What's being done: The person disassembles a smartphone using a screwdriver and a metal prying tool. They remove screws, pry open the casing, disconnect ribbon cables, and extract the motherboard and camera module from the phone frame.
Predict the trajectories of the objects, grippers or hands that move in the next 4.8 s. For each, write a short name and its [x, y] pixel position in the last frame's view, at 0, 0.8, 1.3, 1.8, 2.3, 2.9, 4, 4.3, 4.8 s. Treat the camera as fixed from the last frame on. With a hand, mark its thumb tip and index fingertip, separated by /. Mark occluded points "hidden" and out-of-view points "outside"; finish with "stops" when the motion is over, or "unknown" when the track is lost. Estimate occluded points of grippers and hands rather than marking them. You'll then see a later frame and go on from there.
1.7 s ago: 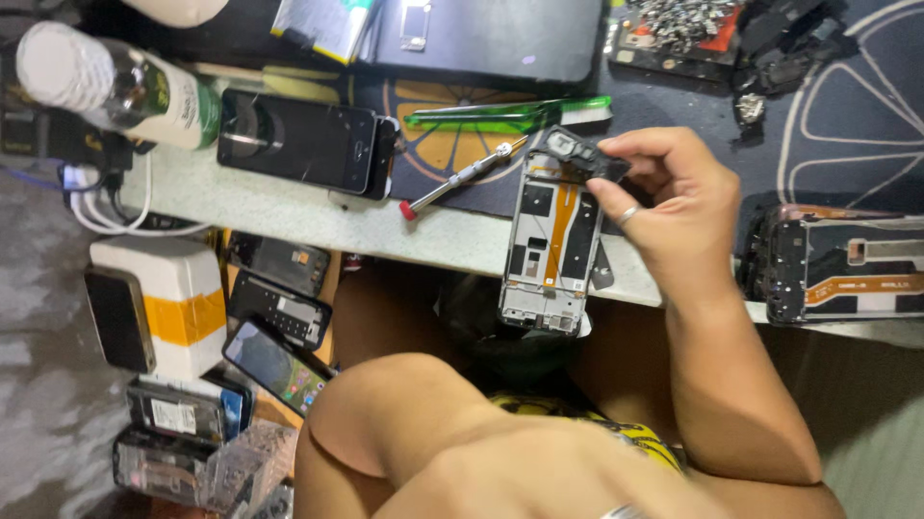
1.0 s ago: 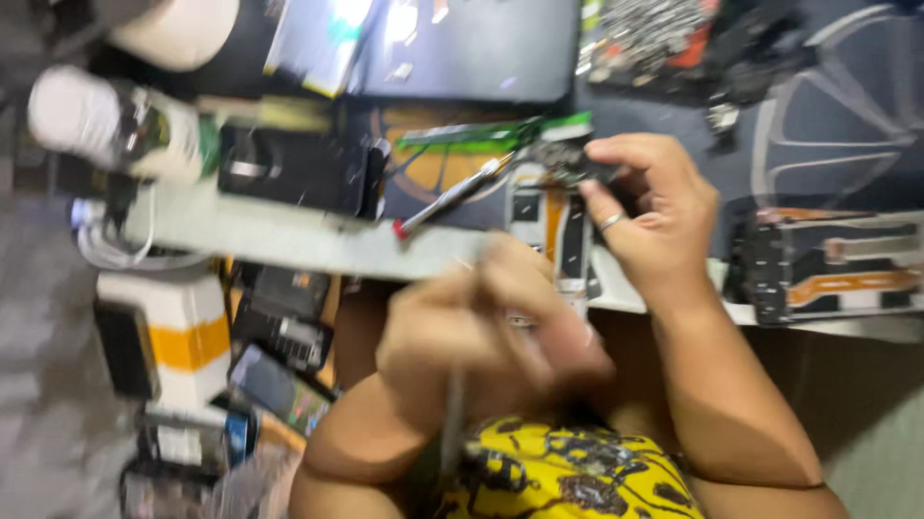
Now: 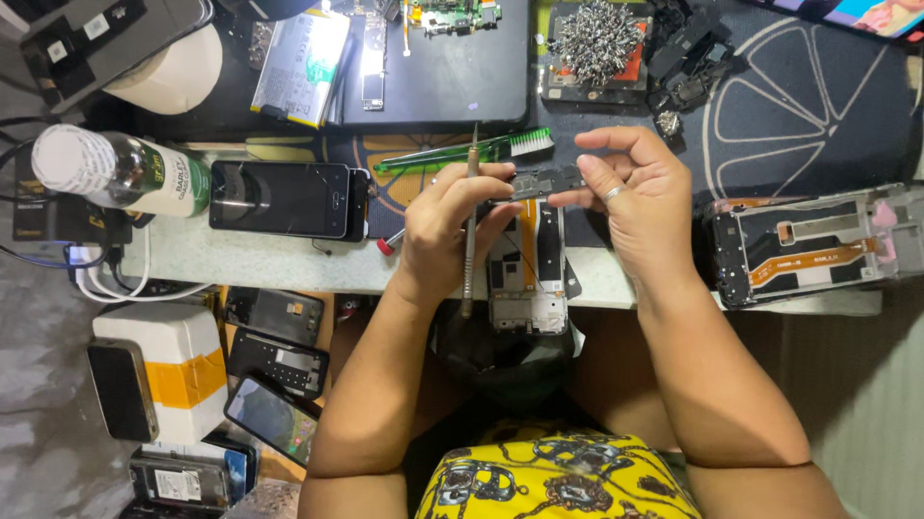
opened smartphone frame: [527, 259] [527, 259] [527, 259] [527, 259] [527, 259] [533, 238] stops
black plastic speaker cover: [546, 182] [571, 180] [586, 179] [719, 94] [673, 76] stops
metal prying tool: [471, 225] [436, 223] [440, 225] [444, 237] [443, 237] [431, 245] [431, 241] [481, 244] [482, 255]
left hand: [516, 203]/[504, 185] [477, 176]/[465, 175] [480, 173]/[466, 178] [482, 185]/[470, 187] [478, 186]/[470, 189] [464, 195]/[457, 195] [463, 193]/[455, 195] [501, 220]/[498, 216] [503, 231]/[505, 222]
right hand: [581, 156]/[579, 140] [617, 149]/[605, 147] [581, 222]/[592, 196] [699, 110]/[727, 73] [501, 323]/[535, 243] [569, 278]/[578, 240] [544, 299]/[546, 285] [549, 306]/[540, 290] [576, 280]/[553, 252]

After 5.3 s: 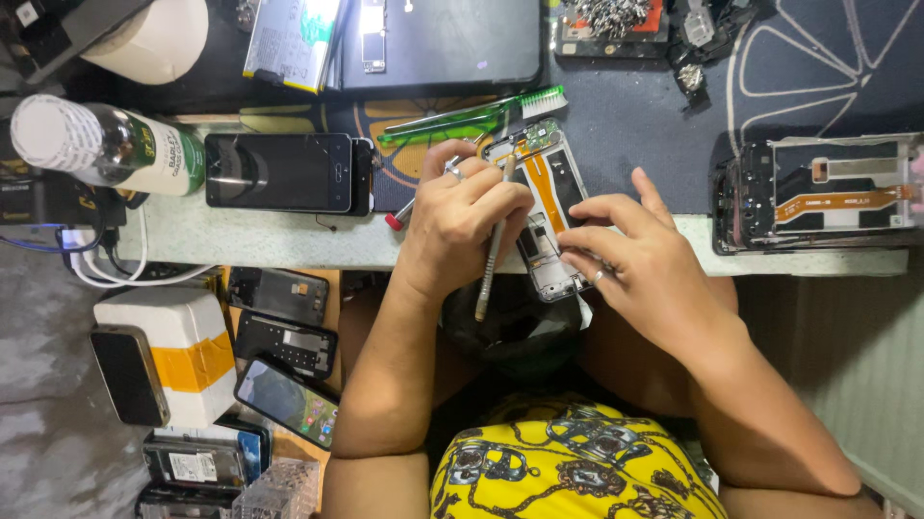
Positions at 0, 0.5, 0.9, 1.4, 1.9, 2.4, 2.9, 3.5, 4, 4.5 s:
metal prying tool: [495, 234] [499, 232] [501, 229] [518, 228] [524, 240] [527, 245] [524, 249] [528, 252] [525, 255] [422, 230]
left hand: [525, 206]/[521, 206] [523, 203]/[523, 199] [520, 201]/[521, 197] [537, 205]/[535, 189] [537, 213]/[538, 197] [535, 223]/[545, 197] [537, 223]/[540, 205] [537, 240]/[544, 219] [536, 243]/[551, 225] [457, 200]/[450, 135]
right hand: [568, 261]/[565, 240] [574, 244]/[578, 234] [573, 234]/[586, 230] [567, 235]/[578, 233] [591, 207]/[614, 183] [559, 199]/[542, 182] [545, 195]/[546, 186] [544, 201]/[539, 187] [555, 224]/[542, 209] [543, 227]/[536, 216]

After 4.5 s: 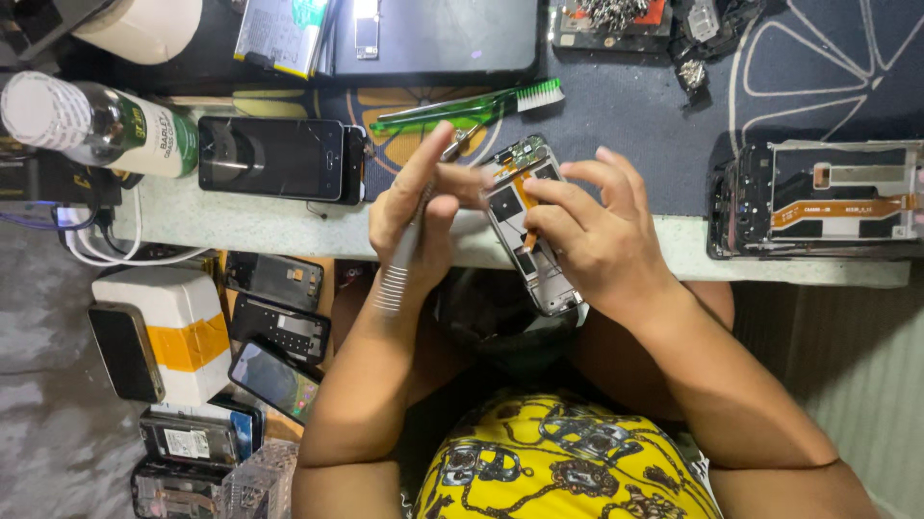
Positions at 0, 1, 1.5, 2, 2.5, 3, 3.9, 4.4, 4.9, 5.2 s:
opened smartphone frame: [537, 225] [548, 218] [550, 213] [550, 210] [551, 212] [545, 210] [547, 214] [544, 215] stops
metal prying tool: [413, 231] [431, 214] [446, 219] [453, 218] [452, 211] [447, 173] [443, 155] [451, 142] [451, 141] [427, 172]
left hand: [448, 203]/[445, 132] [484, 182]/[480, 165] [496, 189]/[492, 177] [503, 190]/[497, 178] [502, 185]/[496, 174] [503, 172]/[498, 156] [499, 172]/[499, 154] [510, 158]/[501, 145] [517, 153]/[507, 140] [493, 160]/[484, 148]
right hand: [542, 227]/[535, 216] [549, 222]/[542, 205] [549, 212]/[544, 198] [550, 212]/[545, 196] [553, 213]/[547, 196] [559, 213]/[548, 195] [552, 215]/[551, 197] [548, 221]/[547, 199] stops

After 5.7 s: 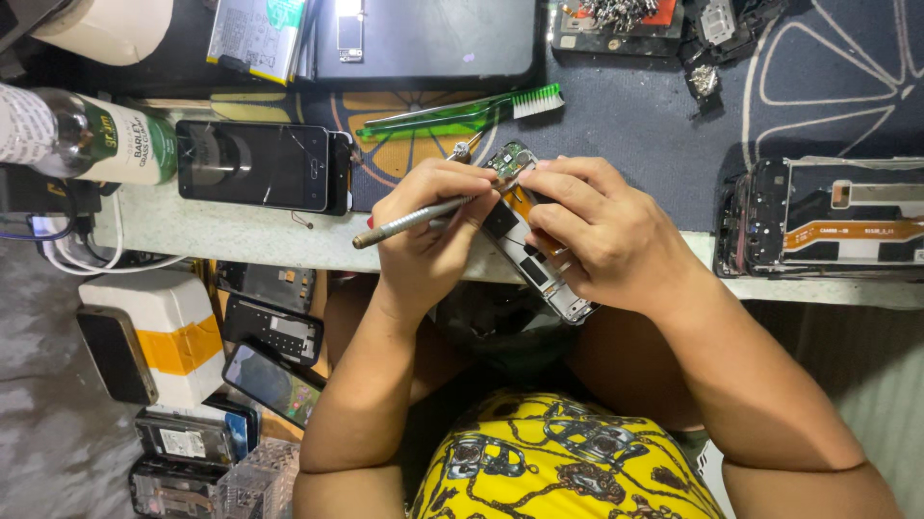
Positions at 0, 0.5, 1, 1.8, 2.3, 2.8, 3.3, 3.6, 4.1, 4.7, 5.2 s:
metal prying tool: [430, 212] [517, 223] [502, 217] [502, 241] [471, 283] [475, 286] [472, 291] [482, 292] [462, 280] [472, 309] [472, 307]
orange ribbon cable: [521, 205] [529, 203] [525, 200] [523, 212] [523, 213] [523, 215] [531, 214] [531, 213] [525, 211] [528, 227] [527, 223]
left hand: [490, 192]/[483, 184] [503, 201]/[515, 176] [483, 204]/[494, 197] [495, 226]/[498, 223] [469, 253]/[480, 228] [464, 256]/[478, 230] [466, 252]/[482, 227] [464, 262]/[483, 229] [473, 245]/[476, 224] [478, 273]/[485, 242] [483, 267]/[486, 239]
right hand: [534, 234]/[539, 217] [544, 239]/[536, 215] [541, 237]/[541, 217] [555, 245]/[542, 224] [535, 232]/[547, 221] [543, 228]/[546, 216] [543, 231]/[557, 214] [550, 234]/[553, 222] [546, 241]/[540, 226] [554, 240]/[535, 211] [557, 239]/[539, 223]

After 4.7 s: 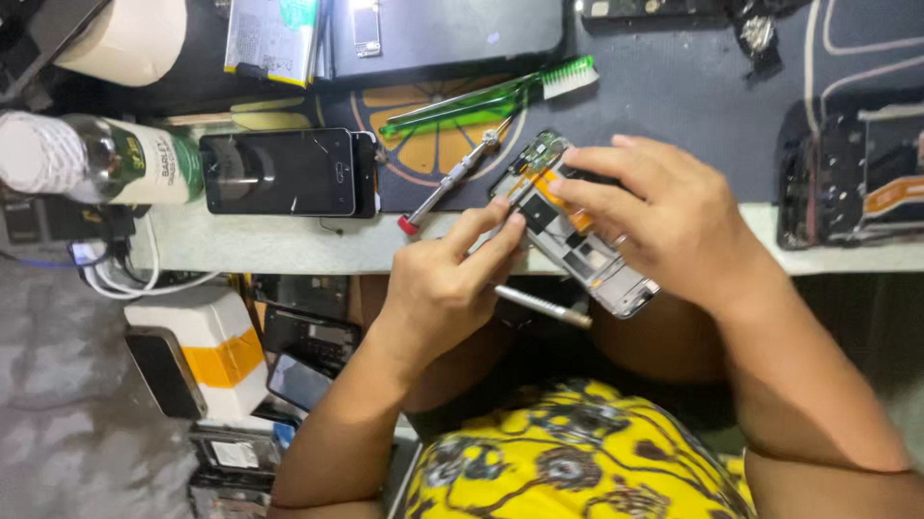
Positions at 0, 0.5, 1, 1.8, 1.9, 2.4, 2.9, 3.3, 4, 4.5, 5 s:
orange ribbon cable: [563, 203] [562, 199] [566, 192] [565, 203] [564, 199] [566, 194] [565, 196] [572, 198] [567, 184] [570, 179] [671, 119]
right hand: [591, 217]/[571, 186] [595, 216]/[575, 199] [580, 206]/[575, 189] [574, 209]/[566, 191] [576, 208]/[567, 192] [575, 208]/[576, 187] [570, 198]/[572, 184] [572, 197]/[572, 183] [580, 184]/[589, 177] [573, 179]/[590, 167] [638, 125]/[653, 117]

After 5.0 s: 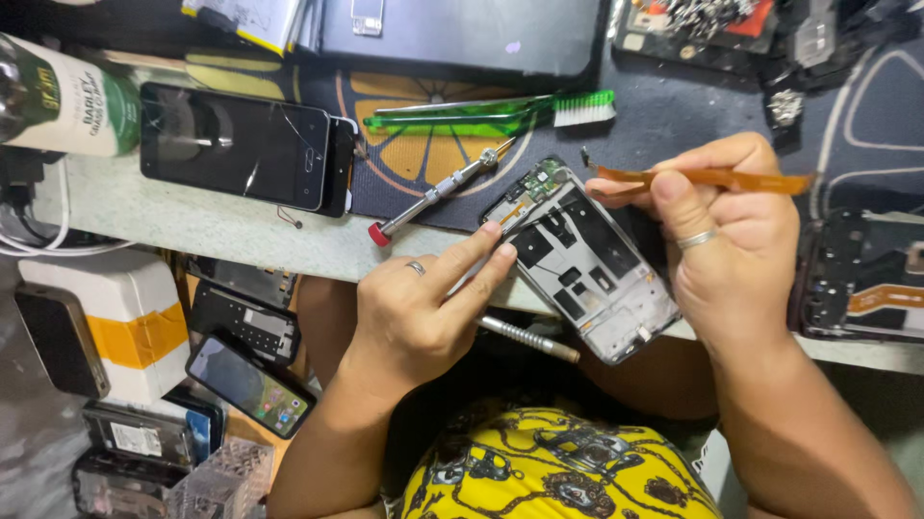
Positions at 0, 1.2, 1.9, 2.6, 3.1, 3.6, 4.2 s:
opened smartphone frame: [580, 259] [584, 267] [575, 265] [563, 267] stops
metal prying tool: [488, 323] [482, 322] [469, 320] [471, 315] [373, 380] [448, 307] [458, 313]
orange ribbon cable: [699, 177] [698, 169] [690, 163] [626, 235] [596, 228] [595, 224] [599, 207]
left hand: [478, 277]/[505, 245] [474, 279]/[505, 254] [480, 274]/[489, 257] [480, 276]/[489, 258] [446, 402]/[463, 283] [494, 264]/[498, 246] [498, 265]/[499, 248]
right hand: [663, 176]/[677, 170] [697, 163]/[689, 166] [694, 160]/[684, 159] [579, 225]/[607, 210] [576, 224]/[569, 203] [576, 223]/[566, 183] [574, 222]/[571, 178]

